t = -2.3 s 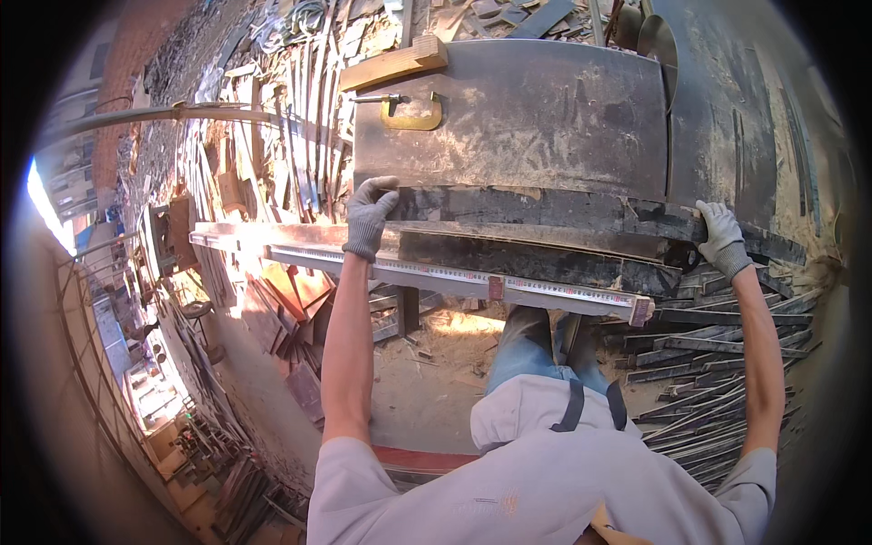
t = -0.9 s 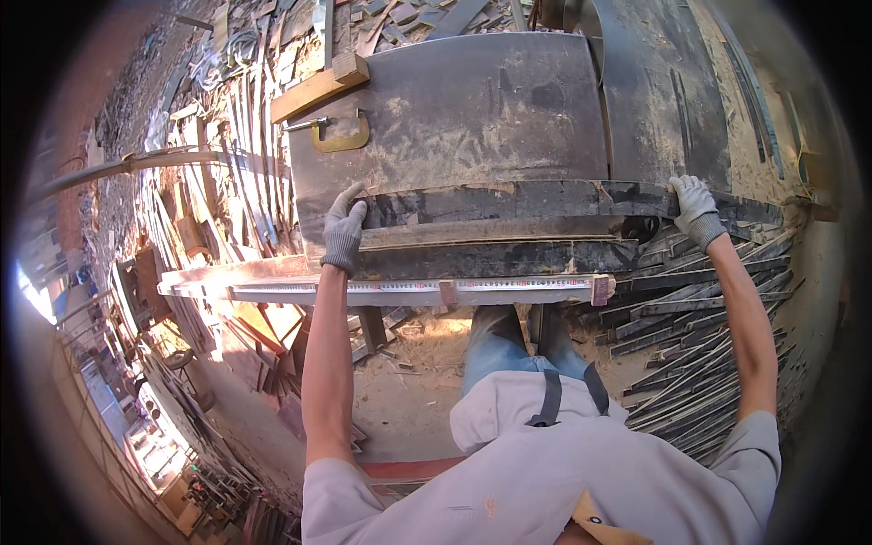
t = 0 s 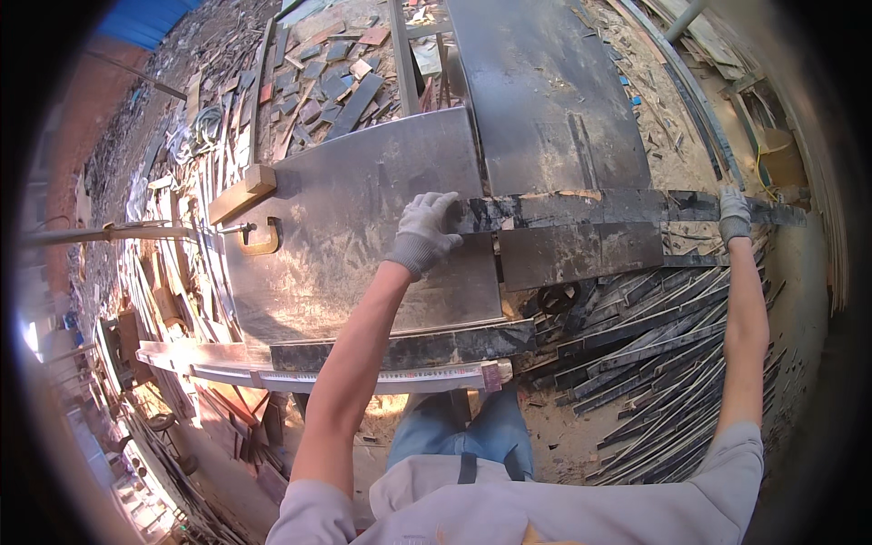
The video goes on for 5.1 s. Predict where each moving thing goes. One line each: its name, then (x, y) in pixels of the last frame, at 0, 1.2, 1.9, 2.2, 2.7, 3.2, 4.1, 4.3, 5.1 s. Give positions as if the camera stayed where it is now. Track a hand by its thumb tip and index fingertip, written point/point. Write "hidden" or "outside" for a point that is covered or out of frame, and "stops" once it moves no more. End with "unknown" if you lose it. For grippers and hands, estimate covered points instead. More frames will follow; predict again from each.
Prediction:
long black worn plywood strip: (613, 207) (591, 165) (595, 152) (596, 151) (623, 131) (532, 228) (416, 309) (415, 314) (409, 317)
left hand: (459, 239)/(454, 197) (459, 193)/(451, 157) (457, 176)/(450, 143) (459, 175)/(452, 145) (414, 120)/(391, 98) (384, 351)/(376, 325) (365, 323)/(353, 296) (364, 326)/(352, 300) (358, 329)/(347, 304)
right hand: (727, 200)/(723, 189) (697, 152)/(692, 144) (700, 147)/(697, 140) (703, 150)/(701, 142) (708, 148)/(705, 138) (692, 293)/(695, 260) (548, 302)/(542, 268) (553, 307)/(547, 273) (554, 313)/(542, 271)

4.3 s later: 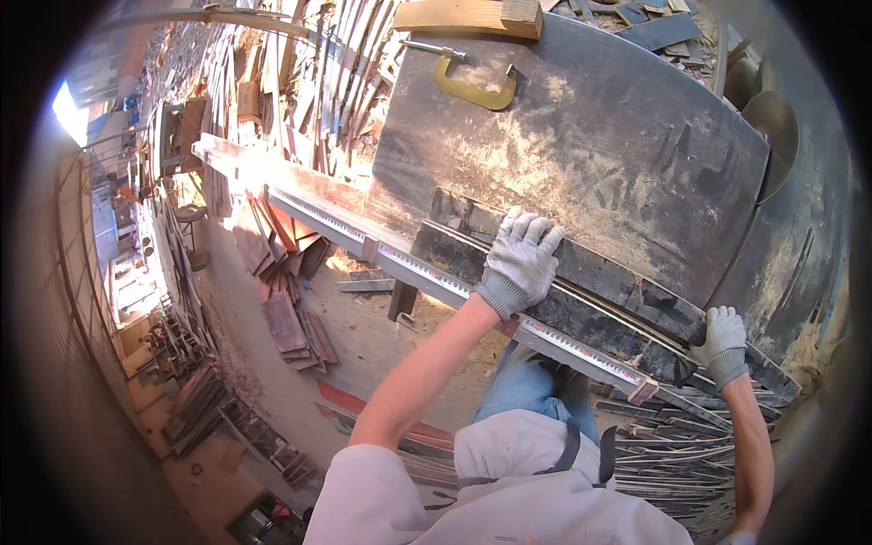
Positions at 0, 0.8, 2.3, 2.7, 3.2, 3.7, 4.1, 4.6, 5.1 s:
long black worn plywood strip: (599, 277) (593, 275) (653, 308) (664, 302) (686, 272) (694, 257) (697, 251) (601, 254) (593, 264)
black plywood strip: hidden hidden hidden hidden hidden hidden hidden (775, 315) (704, 239)
stack of black plywood strips: (556, 307) (556, 307) (556, 307) (580, 299) (610, 279) (618, 277) (585, 302) stops
sliding metal saw table with ruler fence: (572, 163) (572, 163) (603, 166) (614, 157) (616, 121) (627, 104) (630, 102) (615, 142) (603, 148)
left hand: (553, 262)/(561, 229) (546, 262)/(556, 231) (543, 251)/(551, 229) (544, 235)/(549, 216) (562, 200)/(561, 179) (573, 179)/(570, 160) (575, 185)/(569, 166) (564, 230)/(566, 213) (567, 247)/(571, 226)
right hand: (695, 349)/(712, 320) (692, 355)/(709, 315) (609, 379)/(635, 333) (601, 343)/(616, 306) (618, 324)/(642, 274) (630, 302)/(654, 251) (683, 345)/(714, 322) (785, 350)/(795, 330) (717, 283)/(729, 251)

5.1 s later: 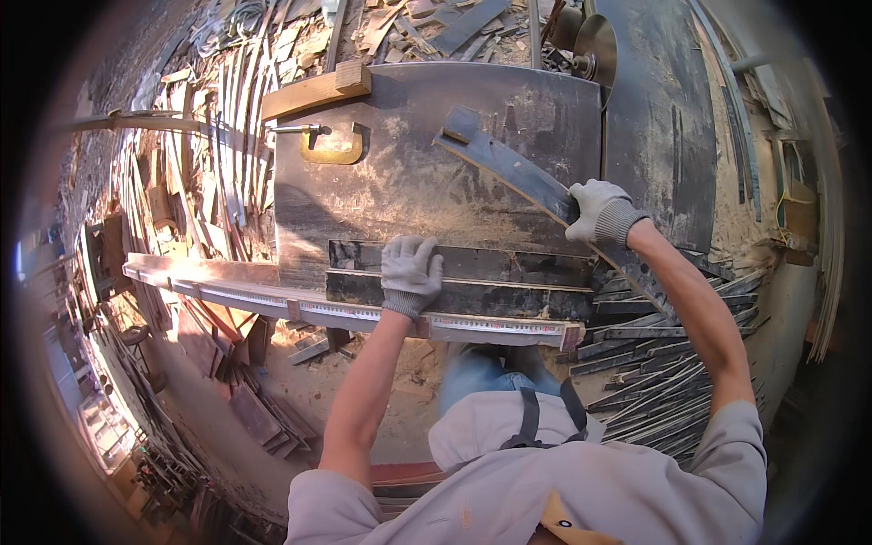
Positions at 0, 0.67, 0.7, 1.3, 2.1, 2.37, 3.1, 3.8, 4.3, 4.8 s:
long black worn plywood strip: (463, 263) (456, 259) (456, 259) (490, 268) (490, 246) (456, 244) (498, 238) (483, 278) (466, 368) (465, 366)
black plywood strip: (559, 202) (506, 221) (506, 223) (488, 235) (489, 194) (477, 194) (498, 178) (426, 307) stops
small black plywood offcut: hidden hidden hidden hidden hidden hidden (619, 188) (619, 188) (623, 270) hidden
small square plywood scrap: (461, 125) (410, 138) stops
sliding metal saw table with ruler fence: (443, 170) (431, 175) (431, 175) (469, 156) (461, 139) (438, 147) (467, 117) (472, 159) (461, 264) (457, 264)
left hand: (438, 259)/(434, 242) (441, 258)/(436, 251) (441, 258)/(436, 251) (430, 258)/(430, 233) (428, 240)/(428, 221) (438, 237)/(434, 218) (427, 226)/(426, 208) (431, 276)/(430, 258) (431, 363)/(432, 352) (435, 362)/(433, 346)
right hand: (576, 232)/(581, 201) (478, 227)/(461, 199) (478, 230)/(461, 199) (453, 233)/(451, 217) (444, 212)/(452, 201) (462, 215)/(461, 199) (440, 199)/(447, 183) (587, 268)/(602, 255) (628, 311)/(645, 305) (606, 414)/(611, 411)

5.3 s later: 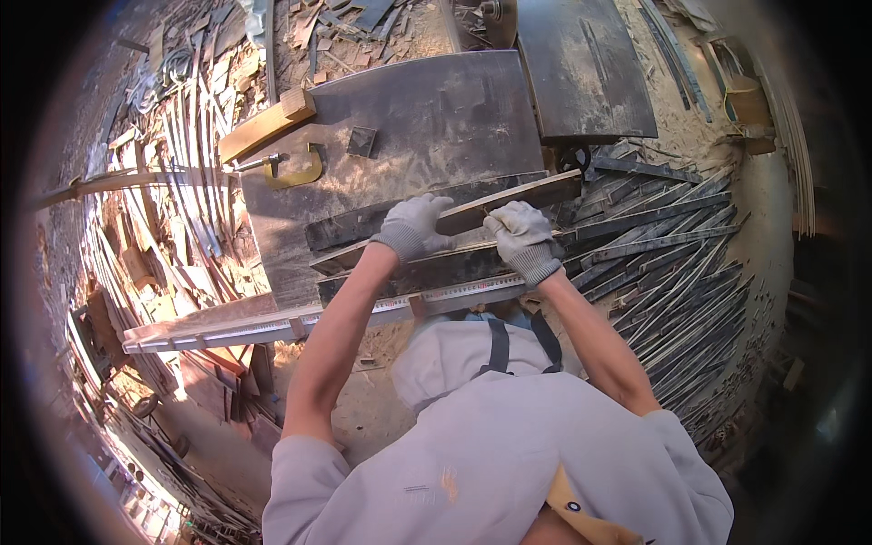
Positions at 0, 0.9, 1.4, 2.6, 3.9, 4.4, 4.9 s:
long black worn plywood strip: (456, 218) (447, 222) (455, 224) (628, 142) (612, 133) (604, 144) (605, 154)
left hand: (451, 243)/(450, 202) (454, 252)/(463, 186) (471, 261)/(483, 178) (555, 168)/(542, 159) (529, 227)/(513, 213) (521, 235)/(508, 223) (621, 132)/(603, 115)
right hand: (489, 222)/(495, 221) (485, 194)/(494, 209) (528, 206)/(517, 219) (615, 223)/(646, 190) (606, 201)/(632, 171) (604, 212)/(625, 179) (624, 292)/(619, 266)

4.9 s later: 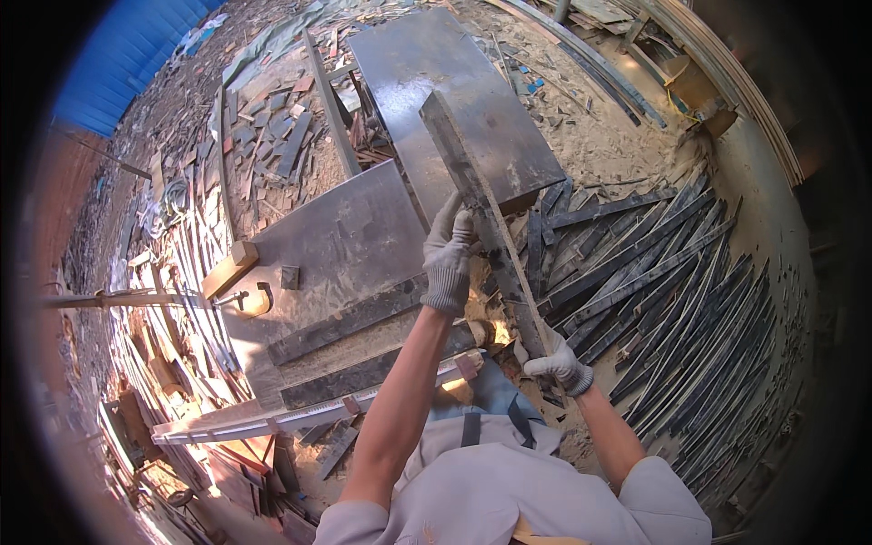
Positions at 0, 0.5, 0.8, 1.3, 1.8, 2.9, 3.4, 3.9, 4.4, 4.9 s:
long black worn plywood strip: (490, 232) (491, 243) (462, 259) (442, 278) (406, 272) (329, 274) stops
stack of black plywood strips: (376, 371) (376, 371) (376, 371) (376, 371) (376, 371) (381, 372) (385, 356) (392, 380) (398, 380) (344, 359)
left hand: (463, 214)/(457, 201) (446, 201)/(467, 199) (417, 211)/(444, 220) (376, 253)/(396, 238) (369, 269)/(377, 263) (295, 376)/(272, 378) (302, 390)/(284, 370) (256, 339)/(268, 318) (257, 340)/(276, 345) (241, 351)/(240, 337)
right hand: (531, 369)/(524, 343) (533, 381)/(517, 352) (518, 382)/(503, 356) (529, 341)/(505, 366) (484, 371)/(497, 311) (424, 297)/(428, 255) (474, 334)/(485, 294) (512, 363)/(511, 360) (514, 339)/(500, 355) (449, 263)/(464, 254)

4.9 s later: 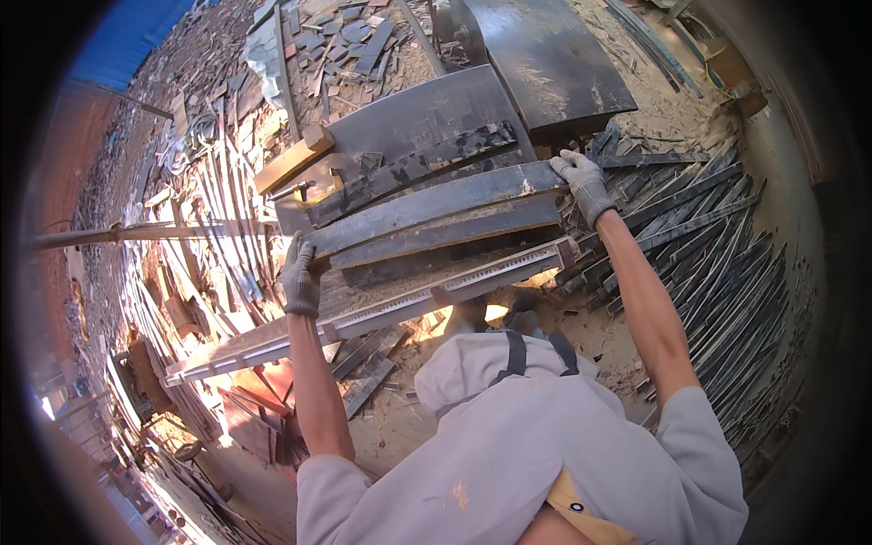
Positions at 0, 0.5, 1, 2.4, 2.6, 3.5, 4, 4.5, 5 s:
stack of black plywood strips: (447, 237) (449, 244) (518, 291) (747, 463) (766, 460) (804, 426) (817, 406) (821, 403) (828, 408)
dark gray plywood strip: (436, 202) (426, 182) (426, 182) hidden hidden hidden hidden hidden hidden
left hand: (303, 243)/(300, 232) (344, 264)/(339, 267) (304, 216)/(315, 206) (780, 407)/(774, 411) (795, 406)/(789, 406) (815, 403)/(811, 407) (819, 394)/(816, 391) (824, 398)/(822, 397) (835, 393)/(829, 398)
right hand: (551, 156)/(558, 155) (546, 215)/(561, 204) (602, 346)/(613, 300) (693, 495)/(696, 489) (722, 490)/(723, 486) (784, 448)/(781, 447) (807, 421)/(803, 423) (816, 411)/(815, 407) (823, 417)/(826, 413)

